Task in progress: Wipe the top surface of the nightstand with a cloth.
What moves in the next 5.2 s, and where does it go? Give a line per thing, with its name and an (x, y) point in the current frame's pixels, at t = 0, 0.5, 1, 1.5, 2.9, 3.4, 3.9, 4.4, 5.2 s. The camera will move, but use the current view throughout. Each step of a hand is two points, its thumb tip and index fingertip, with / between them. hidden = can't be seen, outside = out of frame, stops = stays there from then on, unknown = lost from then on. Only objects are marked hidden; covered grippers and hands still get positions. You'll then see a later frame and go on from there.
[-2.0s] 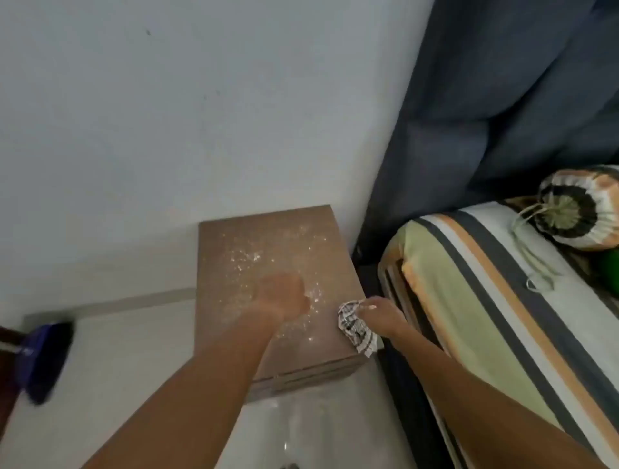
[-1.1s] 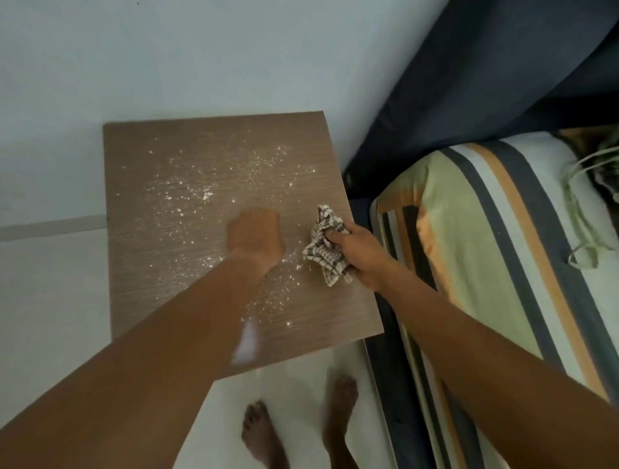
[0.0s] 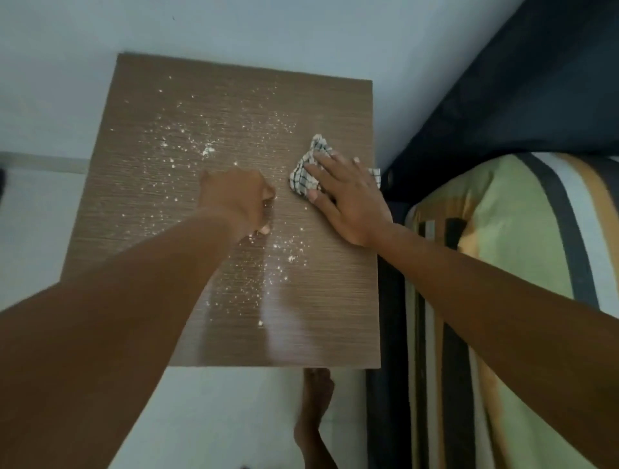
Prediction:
checkered cloth: (311, 168) (291, 366) (314, 223) (290, 83) (223, 396) (248, 202) (237, 71) (221, 121) (183, 387)
left hand: (267, 229)/(271, 195) (269, 313)/(257, 279) (260, 259)/(251, 232) (251, 217)/(249, 177) (200, 328)/(200, 290) (192, 220)/(203, 220) (202, 191)/(195, 161) (202, 189)/(194, 164) (134, 313)/(139, 307)
right hand: (312, 190)/(308, 165) (305, 389)/(291, 361) (320, 245)/(323, 195) (306, 92)/(292, 67) (245, 405)/(220, 384) (252, 219)/(250, 189) (250, 80)/(246, 54) (229, 135)/(225, 114) (208, 395)/(187, 376)

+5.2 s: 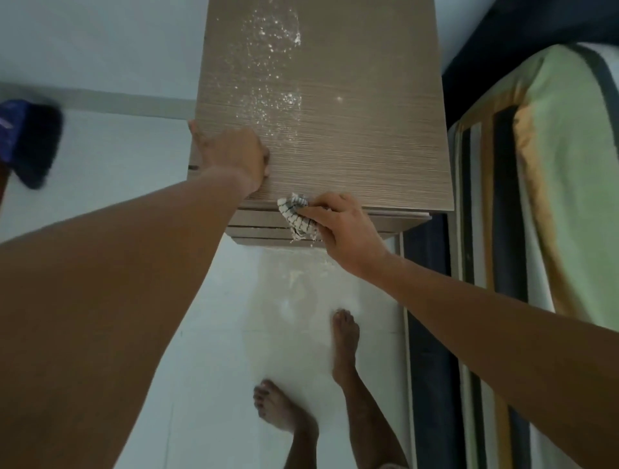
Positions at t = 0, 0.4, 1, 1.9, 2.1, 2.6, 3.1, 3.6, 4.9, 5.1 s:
checkered cloth: (300, 219) (294, 115) outside (277, 114) (269, 178) (238, 215) outside outside (216, 235) (203, 148)
left hand: (257, 159)/(256, 161) (257, 152)/(252, 137) (239, 83)/(236, 50) (238, 103)/(231, 99) (224, 149)/(216, 142) (227, 167)/(217, 152) (220, 107)/(206, 86) (211, 102)/(203, 81) (196, 153)/(191, 150) (195, 149)/(190, 149)
right hand: (320, 224)/(303, 209) (306, 134)/(304, 96) outside (285, 128)/(283, 118) (283, 194)/(277, 176) (261, 221)/(250, 205) (262, 5)/outside outside (250, 232)/(217, 224) (228, 148)/(211, 130)

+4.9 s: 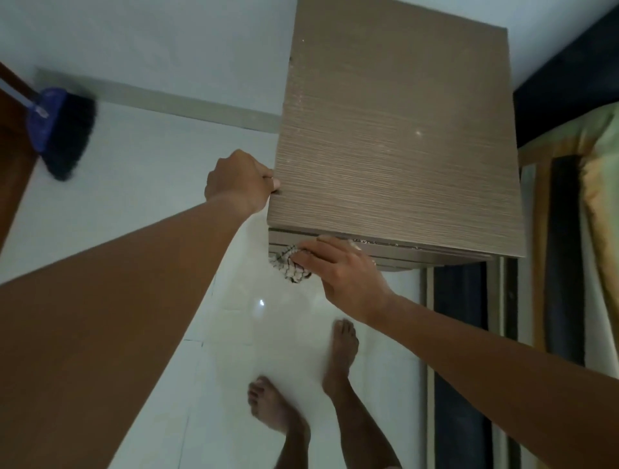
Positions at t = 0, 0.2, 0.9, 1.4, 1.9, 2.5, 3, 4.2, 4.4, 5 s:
checkered cloth: (293, 264) (298, 177) outside (279, 114) (283, 198) (462, 195) (389, 139) (374, 168) (293, 159) (321, 218)
left hand: (280, 178)/(271, 172) (278, 173)/(270, 171) (289, 132)/(279, 131) (280, 154)/(278, 150) (275, 216)/(256, 198) (400, 224)/(374, 215) (377, 183)/(360, 171) (303, 179)/(286, 147) (271, 200)/(270, 188) (272, 220)/(263, 208)
right hand: (328, 264)/(296, 253) (326, 180)/(308, 160) outside (283, 132)/(270, 112) (289, 225)/(284, 200) (453, 218)/(458, 199) (383, 169)/(379, 141) (356, 192)/(366, 160) (284, 195)/(283, 161) (338, 242)/(324, 222)

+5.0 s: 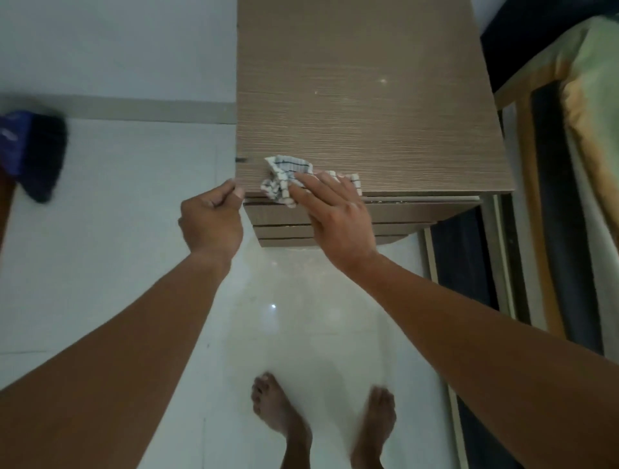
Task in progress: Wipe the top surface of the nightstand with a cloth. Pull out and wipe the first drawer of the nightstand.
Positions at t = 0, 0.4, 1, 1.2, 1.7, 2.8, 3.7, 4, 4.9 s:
checkered cloth: (292, 180) (262, 215) (414, 209) (455, 211) (424, 238) (290, 223) (434, 234) (362, 232) (439, 229)
first wood-grain drawer: (372, 213) (372, 213) (368, 225) (368, 239) (361, 249) (355, 256) (364, 243) (362, 242) (353, 234)
second wood-grain drawer: (382, 229) (382, 229) (382, 229) (382, 229) (382, 229) (382, 229) (382, 229) (382, 229) (339, 236)
left hand: (240, 189)/(230, 179) (245, 238)/(234, 218) (335, 210)/(329, 202) (338, 211)/(326, 213) (334, 227)/(330, 224) (271, 237)/(266, 218) (364, 235)/(353, 218) (360, 234)/(353, 218) (338, 247)/(338, 238)
right hand: (314, 203)/(295, 183) (288, 225)/(264, 204) (430, 219)/(428, 199) (468, 225)/(466, 207) (424, 245)/(427, 235) (288, 245)/(273, 232) (450, 242)/(442, 233) (382, 233)/(378, 230) (445, 239)/(453, 223)

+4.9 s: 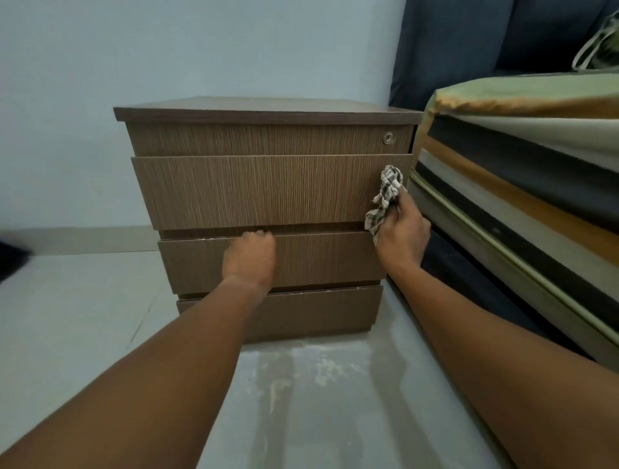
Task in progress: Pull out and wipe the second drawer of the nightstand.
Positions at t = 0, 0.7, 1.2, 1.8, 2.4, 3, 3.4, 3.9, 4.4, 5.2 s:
checkered cloth: (384, 197) (270, 257) (371, 246) (389, 302) (282, 253) (173, 270) (228, 309) (332, 300) (384, 239) (329, 262)
second wood-grain drawer: (279, 261) (274, 281) (268, 283) (272, 281) (274, 284) (289, 279) (275, 285) (278, 282) (281, 266) (272, 263)
left hand: (268, 253)/(269, 243) (252, 246)/(256, 250) (262, 250)/(252, 255) (264, 249)/(253, 257) (187, 250)/(189, 237) (122, 268)/(123, 255) (176, 264)/(180, 265) (248, 267)/(259, 239) (270, 255)/(261, 241) (262, 305)/(269, 295)
right hand: (396, 205)/(395, 186) (286, 265)/(277, 246) (387, 255)/(384, 239) (365, 296)/(361, 295) (295, 260)/(287, 246) (148, 300)/(132, 285) (261, 327)/(232, 313) (357, 318)/(328, 303) (414, 246)/(406, 227) (344, 267)/(337, 256)

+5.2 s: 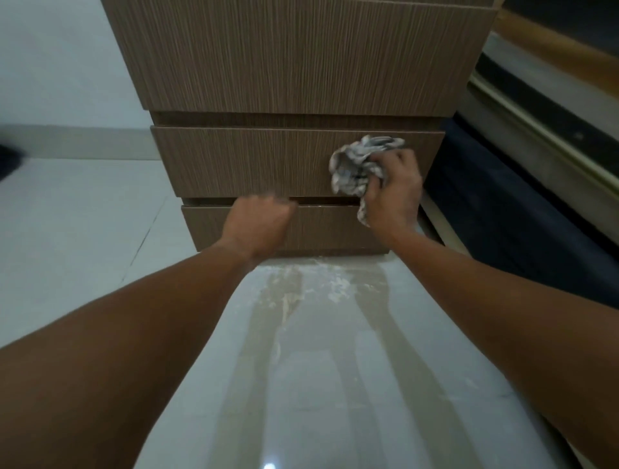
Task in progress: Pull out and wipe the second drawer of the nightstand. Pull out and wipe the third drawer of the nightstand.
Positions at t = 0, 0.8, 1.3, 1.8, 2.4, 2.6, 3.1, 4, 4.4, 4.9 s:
checkered cloth: (359, 168) (277, 237) (398, 233) (408, 247) (424, 231) (403, 214) (363, 222) (201, 243) (279, 251) (370, 220)
third wood-grain drawer: (295, 229) (296, 241) (296, 245) (295, 245) (298, 245) (296, 245) (292, 245) (299, 246) (300, 235) (294, 228)
left hand: (278, 214)/(286, 204) (264, 217)/(253, 224) (293, 218)/(288, 222) (285, 217)/(282, 229) (288, 218)/(287, 227) (287, 218)/(286, 227) (207, 213)/(201, 217) (162, 198)/(173, 210) (206, 224)/(198, 229) (245, 247)/(239, 206)
right hand: (376, 174)/(369, 161) (300, 236)/(285, 209) (407, 239)/(412, 215) (389, 240)/(398, 252) (418, 210)/(419, 235) (384, 202)/(391, 206) (332, 250)/(329, 214) (205, 275)/(207, 269) (302, 276)/(288, 269) (390, 231)/(370, 203)

